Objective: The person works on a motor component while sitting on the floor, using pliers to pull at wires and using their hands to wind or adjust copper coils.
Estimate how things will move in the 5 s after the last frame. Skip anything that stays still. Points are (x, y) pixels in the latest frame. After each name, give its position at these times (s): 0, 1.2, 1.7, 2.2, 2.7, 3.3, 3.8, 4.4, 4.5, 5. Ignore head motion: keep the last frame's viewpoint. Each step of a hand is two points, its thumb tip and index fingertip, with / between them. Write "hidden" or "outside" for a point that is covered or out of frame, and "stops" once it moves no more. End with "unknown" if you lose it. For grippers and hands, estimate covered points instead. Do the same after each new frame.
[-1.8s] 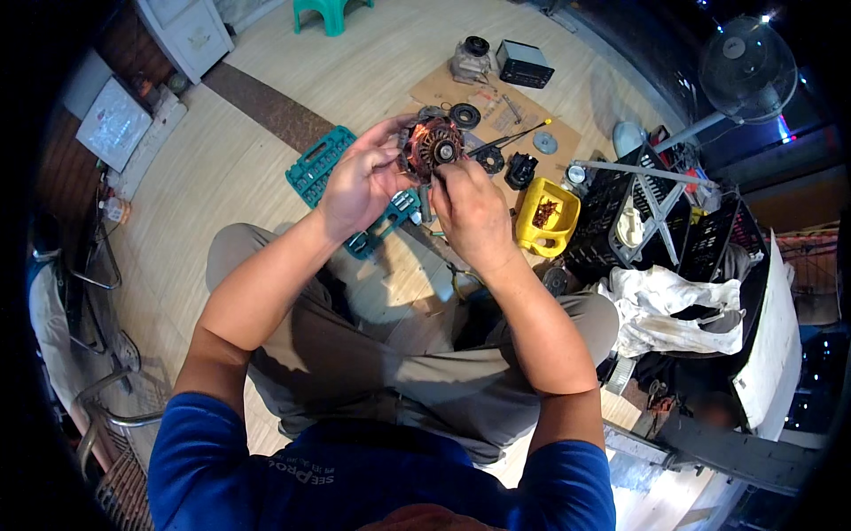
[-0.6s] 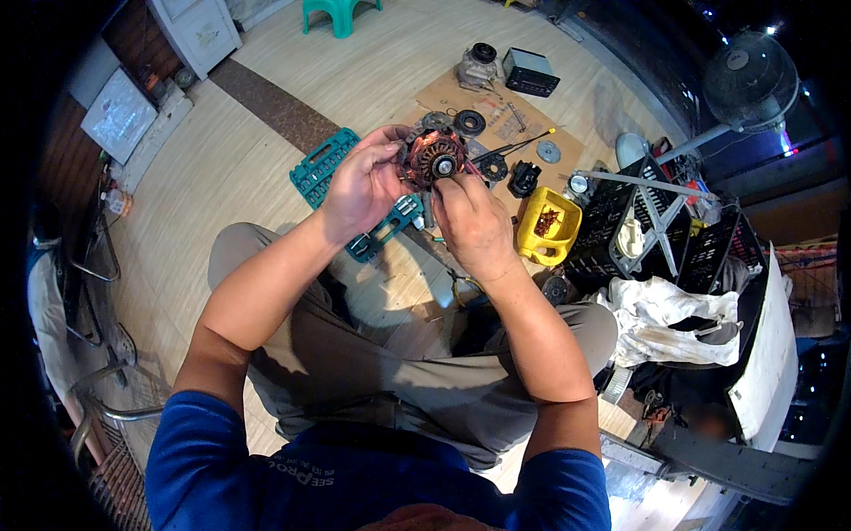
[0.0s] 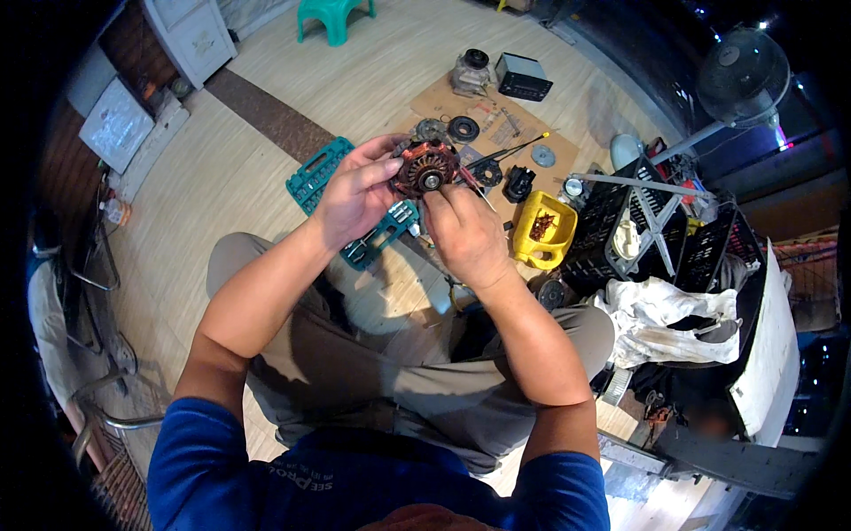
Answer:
copper-wound motor rotor: (428, 169) (427, 166) (423, 170) (422, 171) (413, 154) (392, 149) (396, 145) (401, 140) (398, 141) (410, 150)
yellow-handled pliers: (456, 291) (456, 291) (456, 291) (456, 291) (456, 291) (456, 291) (455, 269) (462, 237) (460, 212) (338, 180)
small black-handled screwdriver: (423, 219) (418, 216) (457, 217) (475, 217) (485, 218) stops
left hand: (394, 162)/(415, 136) (393, 157)/(413, 135) (401, 156)/(423, 147) (401, 154)/(424, 150) (388, 138)/(419, 138) (362, 137)/(388, 136) (370, 135)/(393, 131) (377, 127)/(398, 122) (377, 129)/(398, 123) (387, 134)/(411, 124)
right hand: (433, 216)/(432, 192) (434, 216)/(432, 190) (439, 197)/(442, 185) (440, 191)/(444, 182) (486, 224)/(493, 224) (469, 266)/(473, 265) (463, 288)/(470, 284) (469, 255)/(481, 254) (471, 232)/(478, 235) (441, 223)/(465, 182)

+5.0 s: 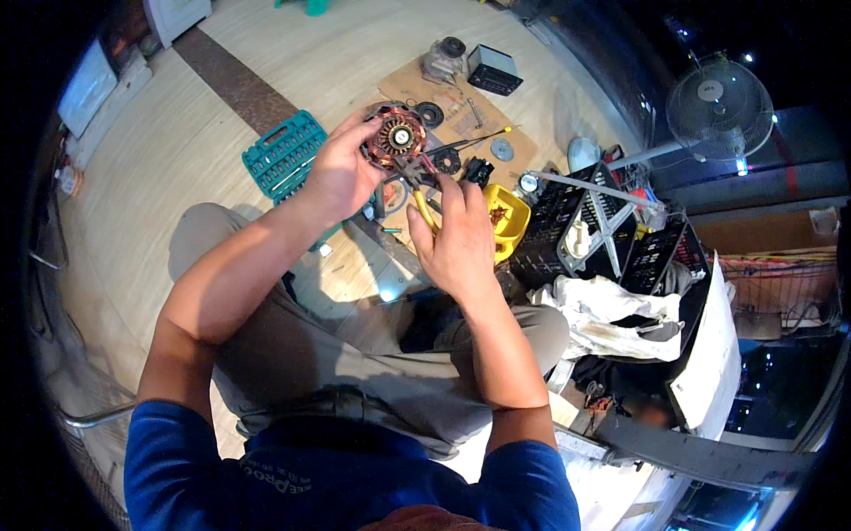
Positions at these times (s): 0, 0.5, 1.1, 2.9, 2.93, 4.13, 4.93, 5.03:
copper-wound motor rotor: (395, 138) (390, 141) (393, 145) (365, 130) (360, 130) (381, 135) (388, 148) (381, 140)
yellow-handled pliers: (422, 191) (440, 204) (439, 209) (380, 264) (378, 264) (404, 270) stops
left hand: (374, 118)/(399, 112) (373, 126)/(390, 108) (387, 134)/(392, 114) (345, 117)/(366, 109) (340, 117)/(361, 109) (362, 121)/(387, 111) (371, 132)/(386, 120) (363, 127)/(382, 115)
right hand: (417, 214)/(445, 176) (414, 212)/(440, 188) (409, 215)/(434, 196) (370, 270)/(394, 260) (370, 269)/(395, 262) (431, 184)/(440, 171) (417, 191)/(418, 175) (421, 192)/(423, 174)

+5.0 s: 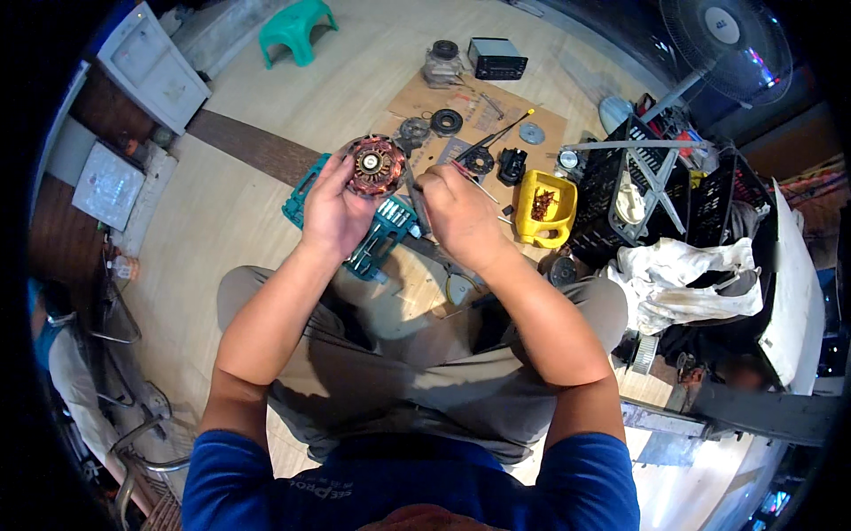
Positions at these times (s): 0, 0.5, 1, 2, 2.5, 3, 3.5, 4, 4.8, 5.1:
copper-wound motor rotor: (374, 165) (386, 173) (379, 172) (371, 171) (375, 178) (389, 204) (383, 200) (375, 182) (356, 168) (359, 168)
strand of copper wire: hidden hidden hidden hidden hidden (423, 192) (431, 195) (424, 215) (420, 237) (443, 223)
left hand: (351, 158)/(368, 141) (365, 162)/(377, 146) (359, 163)/(370, 147) (338, 159)/(372, 148) (347, 159)/(373, 147) (372, 179)/(395, 166) (381, 181)/(395, 169) (366, 163)/(378, 156) (339, 153)/(350, 142) (340, 151)/(352, 140)
right hand: (427, 201)/(421, 184) (417, 205)/(409, 184) (424, 197)/(420, 181) (431, 211)/(422, 195) (409, 205)/(403, 202) (437, 197)/(431, 186) (456, 206)/(452, 195) (448, 227)/(446, 218) (447, 248)/(443, 239) (475, 233)/(473, 224)

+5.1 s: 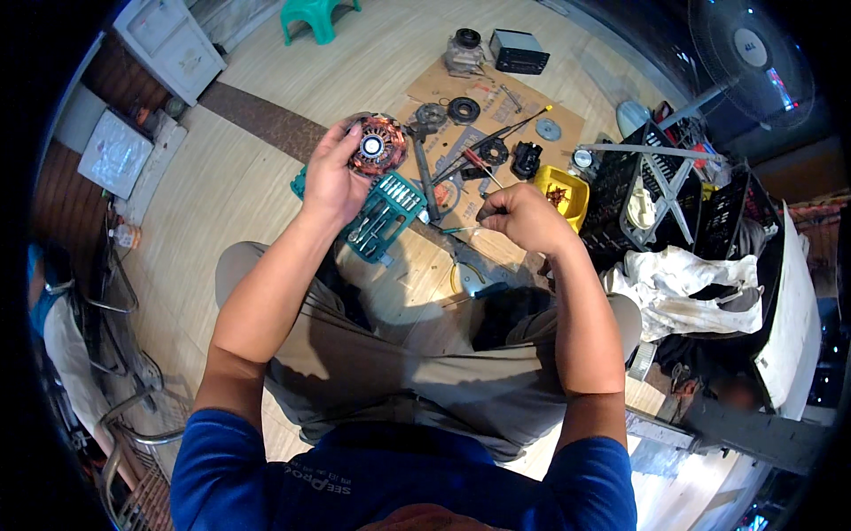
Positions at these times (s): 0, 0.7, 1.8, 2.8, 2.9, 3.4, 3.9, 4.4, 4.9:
copper-wound motor rotor: (375, 146) (409, 168) (387, 156) (336, 120) (337, 119) (333, 166) (328, 118) (391, 150) (401, 157)
strand of copper wire: (456, 210) (423, 200) (459, 227) hidden hidden hidden hidden hidden hidden
left hand: (357, 128)/(371, 118) (390, 148)/(405, 132) (367, 134)/(388, 125) (307, 109)/(335, 98) (307, 109)/(336, 97) (329, 132)/(357, 124) (315, 98)/(329, 98) (370, 113)/(397, 110) (398, 131)/(411, 130)
right hand: (487, 222)/(486, 213) (425, 206)/(419, 208) (485, 230)/(489, 227) (546, 206)/(548, 209) (547, 205)/(551, 208) (601, 177)/(604, 174) (636, 192)/(640, 185) (639, 338)/(638, 334) (652, 326)/(667, 298)

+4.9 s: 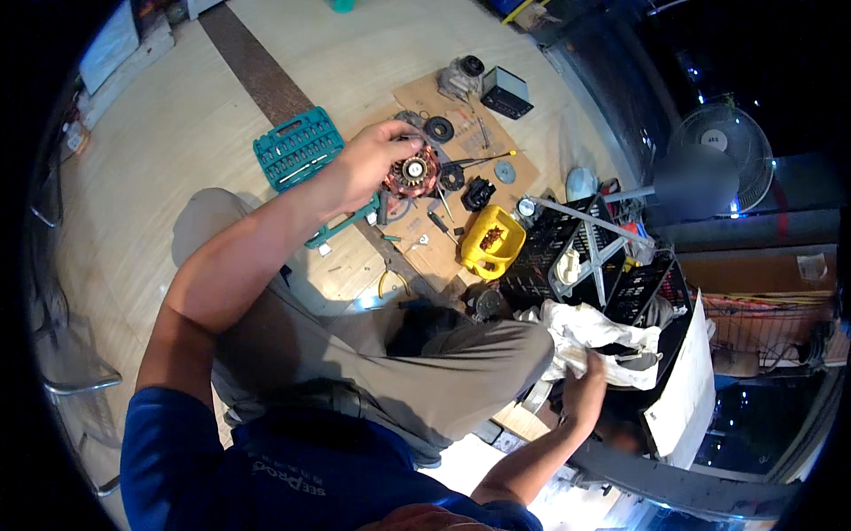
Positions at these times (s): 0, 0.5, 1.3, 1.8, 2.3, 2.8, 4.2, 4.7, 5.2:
copper-wound motor rotor: (411, 169) (399, 190) (391, 157) (382, 174) (361, 119) (358, 110) (394, 203) (381, 147) (389, 191)
left hand: (421, 145)/(428, 147) (411, 158)/(422, 162) (397, 135)/(406, 138) (393, 141)/(409, 149) (356, 97)/(370, 100) (344, 80)/(368, 85) (410, 183)/(420, 180) (376, 122)/(390, 126) (405, 164)/(415, 168)
right hand: (568, 366)/(585, 347) (411, 213)/(435, 168) (430, 227)/(429, 224) (480, 208)/(485, 203) (494, 233)/(500, 228) (475, 238)/(477, 235) (445, 230)/(441, 224) (433, 255)/(428, 248) (503, 214)/(506, 206)

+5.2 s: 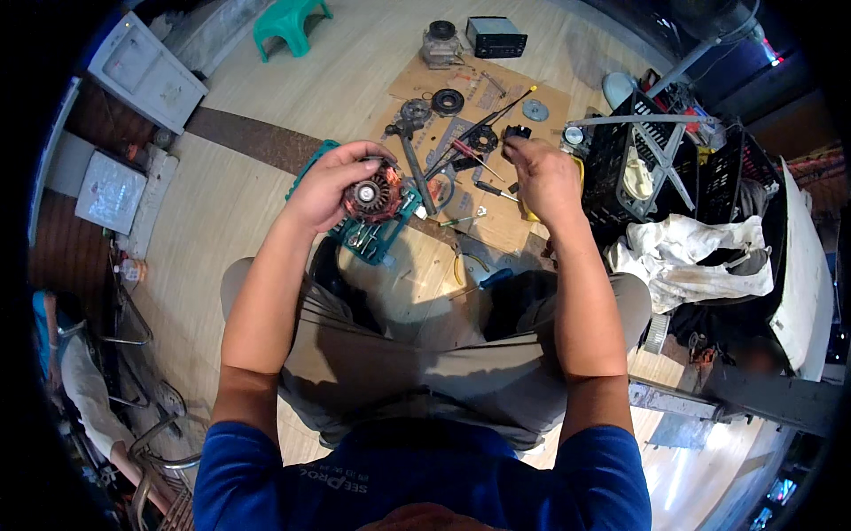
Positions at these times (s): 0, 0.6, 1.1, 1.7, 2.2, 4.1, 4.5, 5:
copper-wound motor rotor: (372, 190) (303, 133) (361, 229) (427, 208) (416, 197) (369, 170) (404, 199) (391, 192)
strand of copper wire: hidden hidden (488, 280) hidden hidden hidden hidden (435, 195)
left hand: (371, 158)/(388, 155) (278, 126)/(303, 114) (369, 191)/(393, 189) (419, 174)/(434, 177) (403, 165)/(416, 163) (347, 143)/(368, 136) (394, 169)/(415, 161) (386, 164)/(399, 162)
right hand: (510, 153)/(511, 143) (527, 167)/(522, 152) (687, 317)/(689, 311) (593, 451)/(601, 399) (436, 197)/(431, 206) (460, 209)/(456, 190) (415, 233)/(402, 226) (450, 198)/(438, 200)

